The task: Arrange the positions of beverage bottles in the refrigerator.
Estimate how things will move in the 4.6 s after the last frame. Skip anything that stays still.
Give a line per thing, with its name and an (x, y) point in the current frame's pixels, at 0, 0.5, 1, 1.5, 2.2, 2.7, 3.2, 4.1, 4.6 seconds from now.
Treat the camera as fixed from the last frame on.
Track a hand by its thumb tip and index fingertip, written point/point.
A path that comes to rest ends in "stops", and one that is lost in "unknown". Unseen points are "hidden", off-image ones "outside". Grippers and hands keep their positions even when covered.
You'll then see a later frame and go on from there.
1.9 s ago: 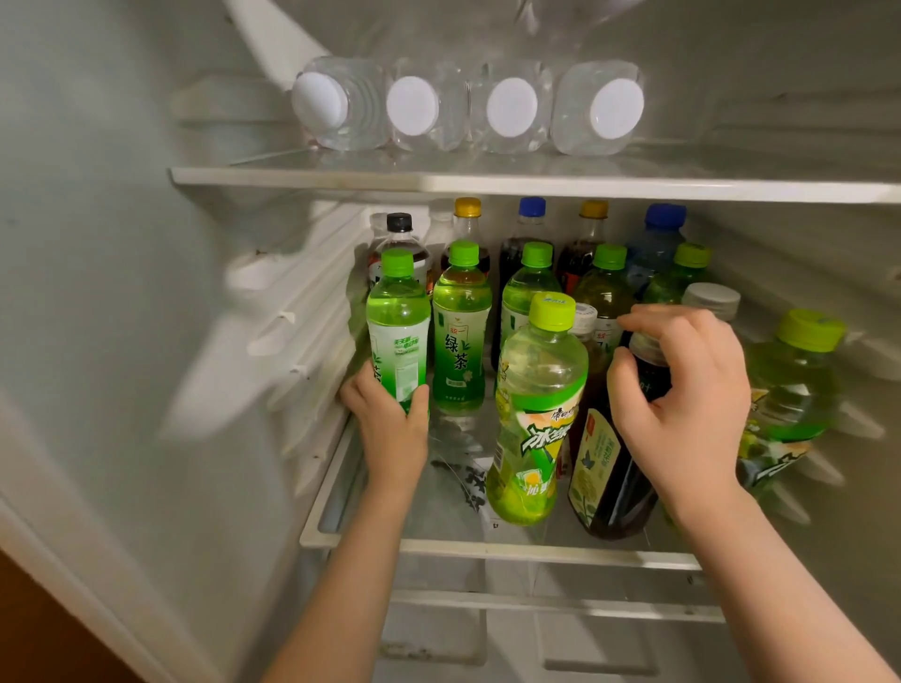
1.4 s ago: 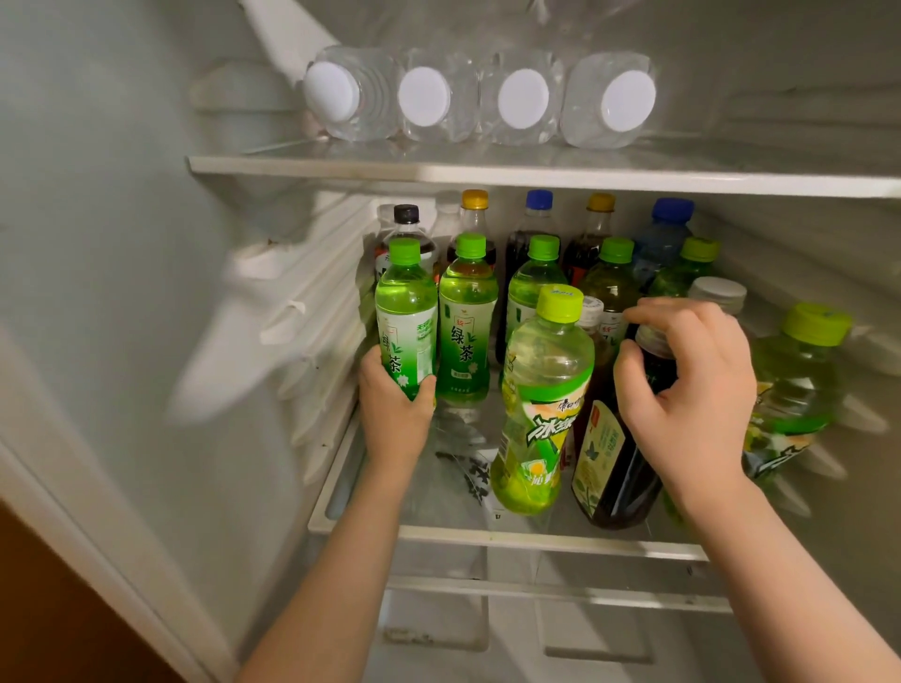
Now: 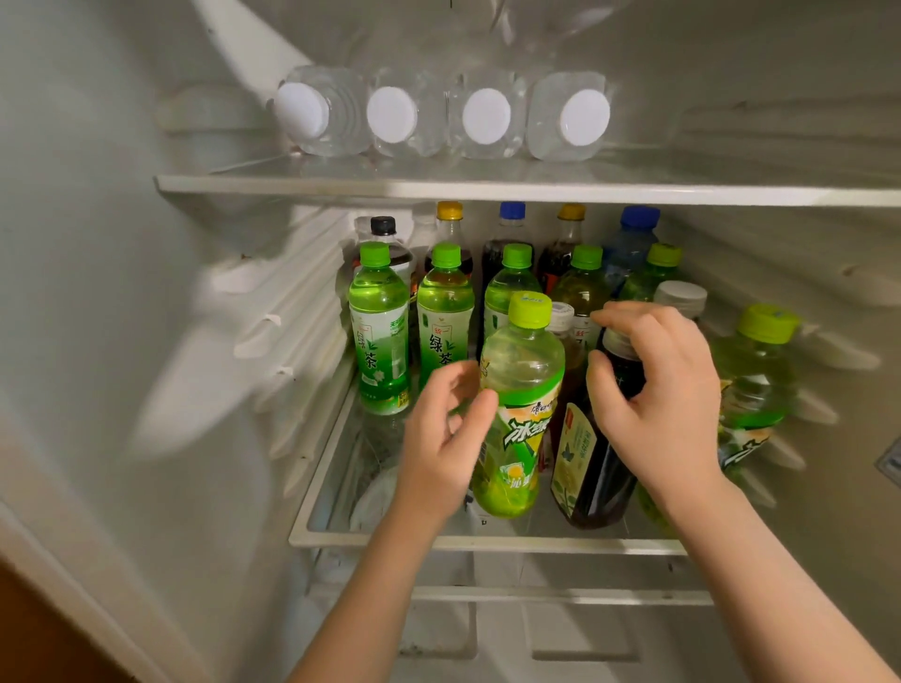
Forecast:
iced green tea bottle with lime cap: (518, 406) (513, 398) (482, 393) (477, 373) (495, 371) stops
amber drink bottle with white cap: (569, 369) (569, 369) (569, 369) (569, 369) (567, 383) (520, 453) (372, 398) (376, 374) (380, 372)
dark tea bottle with flower label: (594, 437) (620, 442) (635, 448) (635, 444) (673, 461) (662, 457) (612, 436) (610, 434) (622, 430)
left hand: (501, 396)/(491, 366) (540, 437)/(498, 368) (505, 426)/(465, 354) (490, 398)/(418, 342) (569, 397)/(517, 340) (526, 460)/(458, 403) (394, 402)/(330, 360) (394, 387)/(327, 350) (491, 418)/(462, 382)
right hand: (599, 355)/(595, 315) (614, 396)/(643, 328) (624, 407)/(654, 329) (618, 399)/(650, 324) (675, 422)/(723, 343) (656, 420)/(699, 339) (598, 378)/(624, 310) (593, 380)/(619, 310) (705, 429)/(756, 366)

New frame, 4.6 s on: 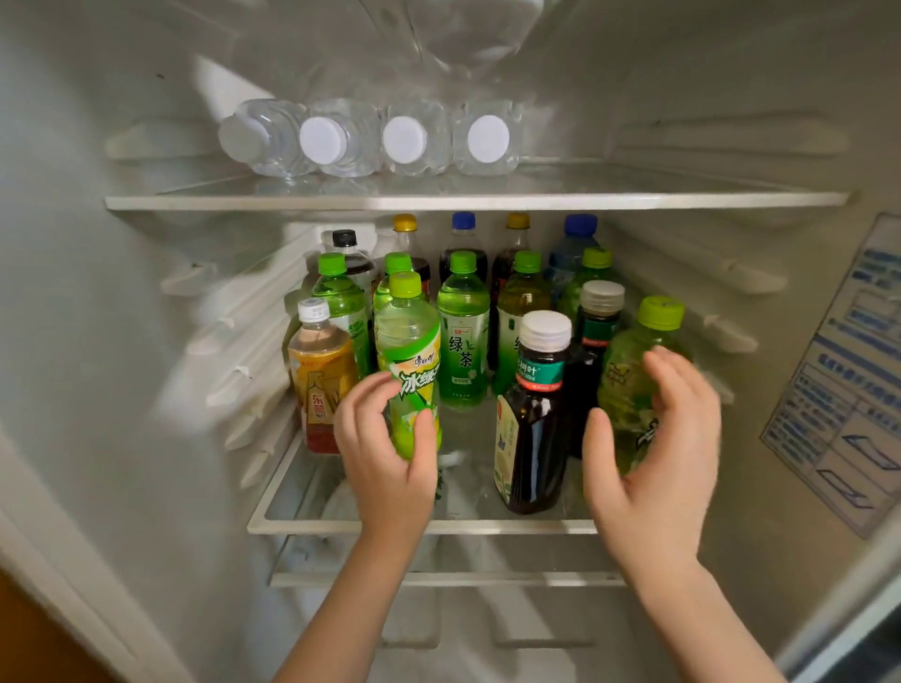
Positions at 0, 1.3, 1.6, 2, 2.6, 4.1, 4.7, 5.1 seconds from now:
iced green tea bottle with lime cap: (636, 387) (530, 379) (530, 381) (530, 381) (527, 373) (603, 357) stops
dark tea bottle with flower label: (534, 415) (361, 412) stops
dark tea bottle with pagoda label: (591, 359) (591, 359) (591, 359) (602, 371) (685, 412) (710, 418) (695, 413) (669, 413)
left hand: (423, 409)/(399, 378) (407, 453)/(317, 404) (418, 455)/(317, 411) (490, 456)/(449, 423) (543, 435)/(506, 381) (589, 418)/(571, 382) (519, 403)/(512, 380) (494, 421)/(420, 370)
right hand: (601, 411)/(645, 354) (501, 418)/(558, 371) (556, 412)/(587, 381) (565, 414)/(610, 369) (608, 462)/(666, 423) (622, 483)/(686, 435) (617, 474)/(680, 428) (607, 472)/(665, 428)

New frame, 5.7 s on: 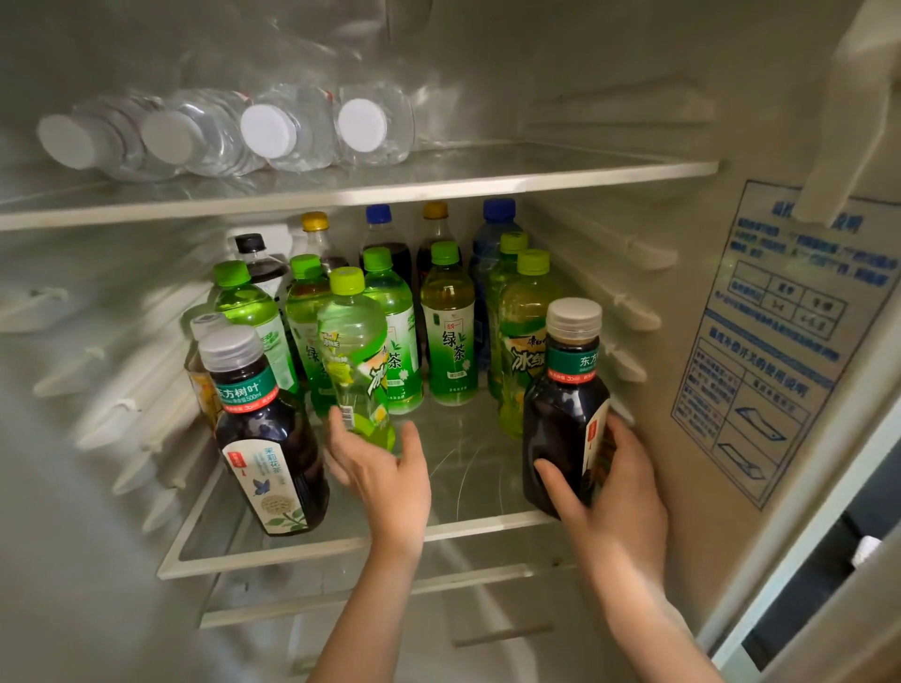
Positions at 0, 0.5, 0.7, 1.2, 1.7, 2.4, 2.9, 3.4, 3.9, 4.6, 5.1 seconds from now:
iced green tea bottle with lime cap: (358, 363) (384, 362) (436, 362) (456, 351) (456, 351) (435, 335) stops
dark tea bottle with flower label: (268, 437) (268, 437) (268, 437) (268, 437) (268, 437) (268, 437) (273, 424) (308, 400) (319, 383) (322, 376) (314, 376)
dark tea bottle with pagoda label: (566, 410) (565, 408) (565, 409) (566, 410) (566, 411) (545, 412) (442, 413) (417, 406) (388, 375) (390, 367) (389, 368)
left hand: (407, 426)/(334, 408) (407, 418)/(373, 388) (451, 421)/(426, 382) (476, 408)/(444, 371) (474, 412)/(444, 372) (335, 472)/(297, 442) (318, 477)/(237, 436) (343, 454)/(275, 407) (339, 441)/(295, 394) (343, 427)/(302, 383) (320, 435)/(276, 395)
right hand: (536, 465)/(588, 412) (538, 465)/(587, 412) (539, 466)/(588, 412) (538, 467)/(588, 413) (539, 466)/(591, 413) (530, 476)/(569, 420) (420, 482)/(470, 425) (399, 480)/(446, 422) (370, 433)/(417, 394) (372, 427)/(420, 384) (373, 432)/(420, 383)

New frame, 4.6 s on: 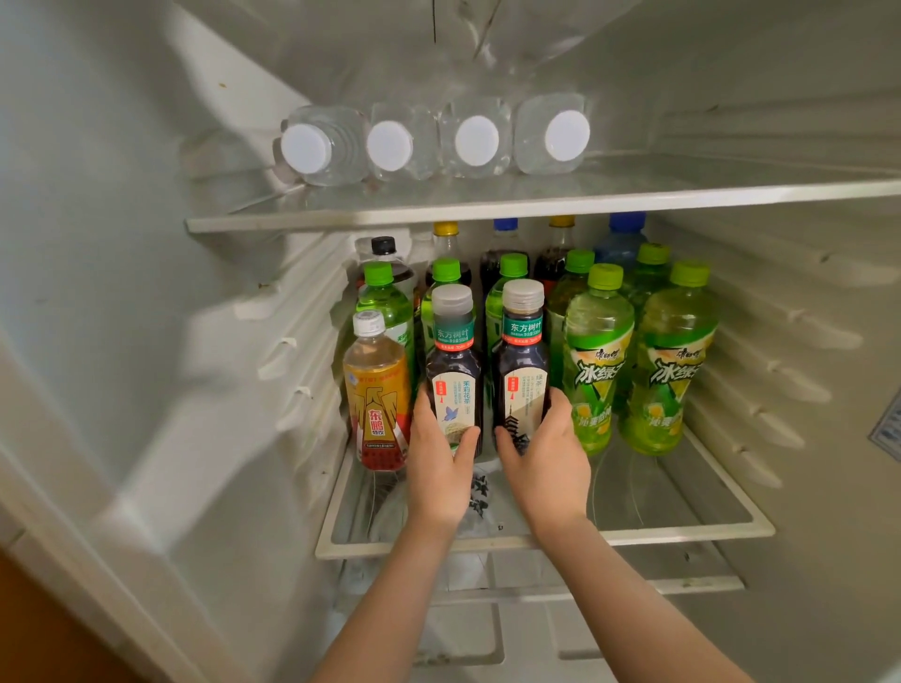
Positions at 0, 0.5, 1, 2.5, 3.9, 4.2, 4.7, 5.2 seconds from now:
left hand: (473, 426)/(434, 381) (458, 432)/(415, 391) (407, 437)/(342, 395) (470, 443)/(425, 404) (470, 433)/(436, 403) (470, 433)/(438, 403) (470, 432)/(435, 402) (468, 442)/(433, 408)
right hand: (501, 428)/(548, 388) (502, 433)/(548, 388) (498, 442)/(508, 410) (565, 437)/(618, 399) (636, 427)/(678, 393) (637, 428)/(679, 393) (637, 445)/(677, 413) (515, 437)/(544, 426)

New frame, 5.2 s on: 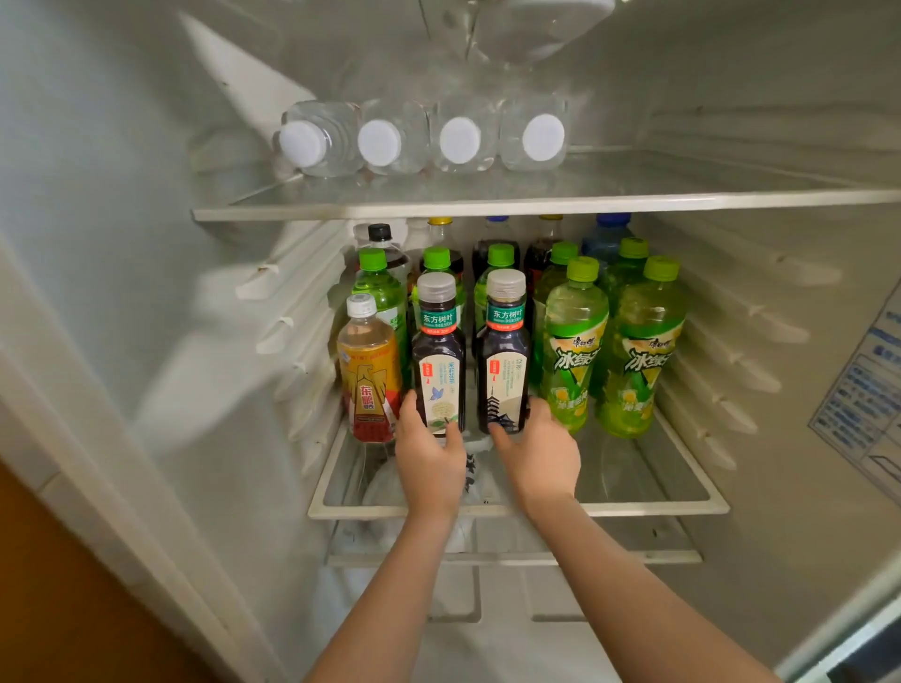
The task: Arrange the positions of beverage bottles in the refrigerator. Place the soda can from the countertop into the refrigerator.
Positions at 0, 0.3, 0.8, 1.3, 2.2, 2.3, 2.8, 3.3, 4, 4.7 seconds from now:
left hand: (451, 420)/(420, 388) (449, 422)/(420, 389) (447, 433)/(423, 402) (557, 529)/(552, 504) unknown
right hand: (496, 417)/(524, 408) (495, 412)/(531, 409) (550, 486)/(554, 456) (690, 627)/(688, 588) unknown

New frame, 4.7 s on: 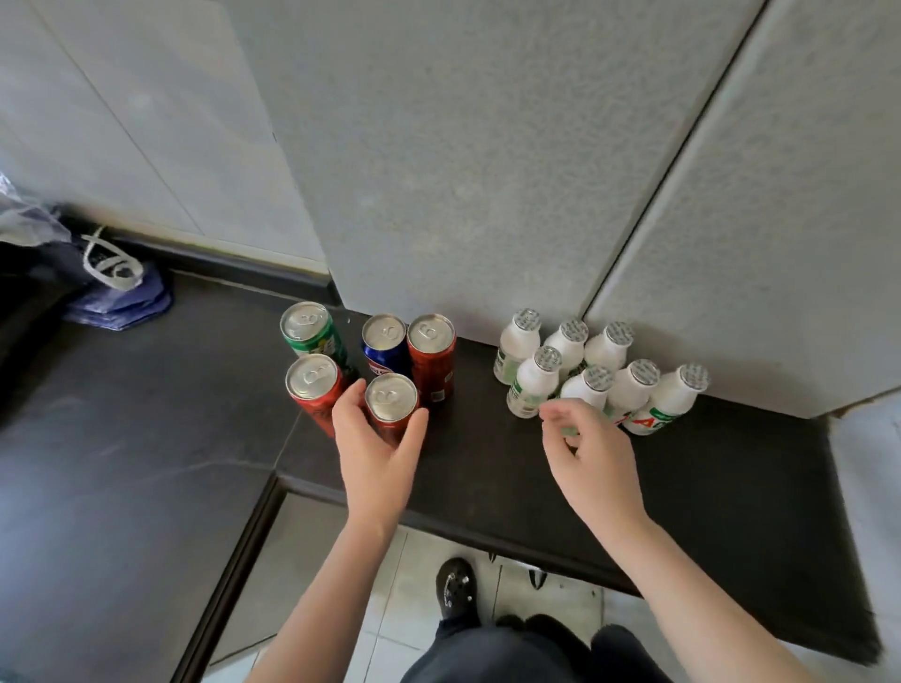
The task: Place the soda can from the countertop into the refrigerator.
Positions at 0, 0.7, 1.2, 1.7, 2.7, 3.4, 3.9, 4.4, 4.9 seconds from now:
red soda can: (393, 415) (383, 425) (336, 509) outside hidden hidden hidden hidden hidden
red soda can: (432, 358) (432, 358) (432, 359) (349, 560) hidden hidden hidden hidden hidden
left hand: (421, 410)/(364, 376) (406, 421)/(349, 385) (322, 485)/(261, 458) outside unknown
right hand: (545, 424)/(537, 409) (454, 357)/(457, 322) (423, 366)/(440, 308) (321, 612)/(329, 503) unknown

